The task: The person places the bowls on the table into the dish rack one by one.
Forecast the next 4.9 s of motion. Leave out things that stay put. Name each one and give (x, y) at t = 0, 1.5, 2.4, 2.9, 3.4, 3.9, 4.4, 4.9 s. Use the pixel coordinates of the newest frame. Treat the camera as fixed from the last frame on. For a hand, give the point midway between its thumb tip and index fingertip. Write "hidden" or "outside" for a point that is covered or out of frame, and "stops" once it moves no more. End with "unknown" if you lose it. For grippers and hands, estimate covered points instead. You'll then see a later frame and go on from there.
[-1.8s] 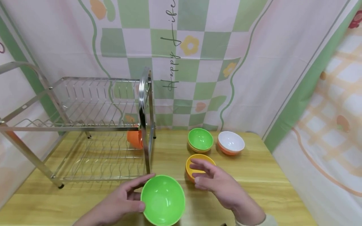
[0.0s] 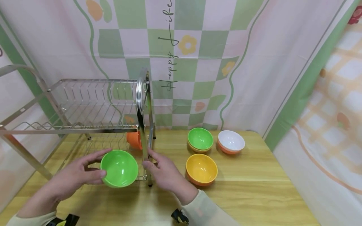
green plastic bowl: (119, 169) (117, 138) (121, 139) (122, 139) (122, 139) stops
left hand: (116, 161) (126, 132) (131, 132) (133, 132) (133, 132) (130, 129) (129, 138) (141, 148)
right hand: (152, 153) (152, 156) (152, 156) (152, 157) (152, 156) (152, 156) (161, 151) (195, 141)

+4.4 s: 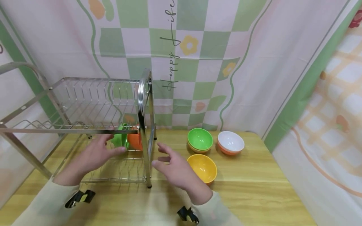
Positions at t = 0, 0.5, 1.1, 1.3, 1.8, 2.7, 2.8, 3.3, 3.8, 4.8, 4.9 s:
left hand: (129, 138) (142, 148) (153, 157) (153, 158) stops
right hand: (161, 151) (195, 141) (232, 139) (234, 141) (227, 155) (219, 164) (218, 164) (219, 164) (221, 161) (221, 158) (221, 158)

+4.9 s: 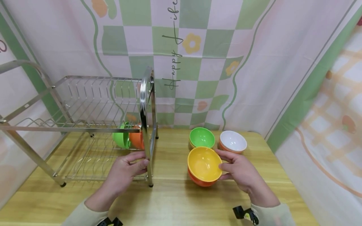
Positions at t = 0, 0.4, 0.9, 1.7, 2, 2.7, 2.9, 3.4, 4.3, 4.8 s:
yellow plastic bowl: (205, 164) (201, 167) (195, 173) (192, 175) (189, 175) (185, 178) (184, 178) (182, 178) (140, 193) (114, 174)
left hand: (157, 158) (157, 158) (157, 158) (173, 173) (178, 172) (180, 172) (179, 172) (176, 173) (135, 180) (109, 165)
right hand: (224, 158) (220, 160) (214, 164) (211, 166) (208, 166) (205, 168) (204, 168) (202, 169) (193, 161) (171, 156)

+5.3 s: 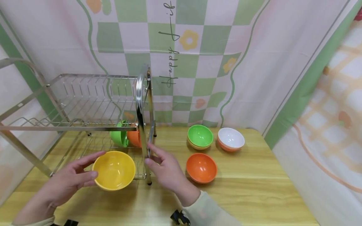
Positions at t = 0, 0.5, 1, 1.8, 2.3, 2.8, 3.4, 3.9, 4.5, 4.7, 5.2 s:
yellow plastic bowl: (114, 170) (108, 165) (96, 151) (97, 139) (101, 139) (101, 138) (105, 137) (106, 137) stops
left hand: (109, 163) (103, 158) (94, 145) (108, 130) (111, 132) (112, 131) (112, 131) (114, 132) (114, 131) (116, 131) (118, 131)
right hand: (152, 151) (150, 158) (150, 160) (149, 160) (150, 160) (153, 154) (154, 157) (154, 158) (154, 160) (156, 160) (159, 162)

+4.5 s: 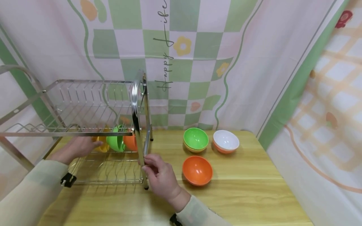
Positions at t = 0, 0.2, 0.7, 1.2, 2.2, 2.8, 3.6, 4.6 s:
left hand: (110, 135) (112, 135) (114, 135) (116, 138) (154, 161) stops
right hand: (151, 163) (152, 163) (155, 165) (191, 154) (223, 157) (218, 161) (215, 163) (215, 166)

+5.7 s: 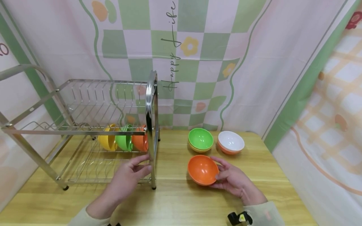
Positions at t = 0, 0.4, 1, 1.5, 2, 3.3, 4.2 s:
orange plastic bowl: (204, 170) (203, 168) (199, 171) (195, 176) (193, 175) (188, 180) (131, 185)
left hand: (160, 161) (169, 186) (181, 176) (185, 172) (186, 171) (182, 174) (125, 176)
right hand: (221, 166) (221, 165) (217, 167) (215, 171) (213, 170) (208, 174) (193, 162)

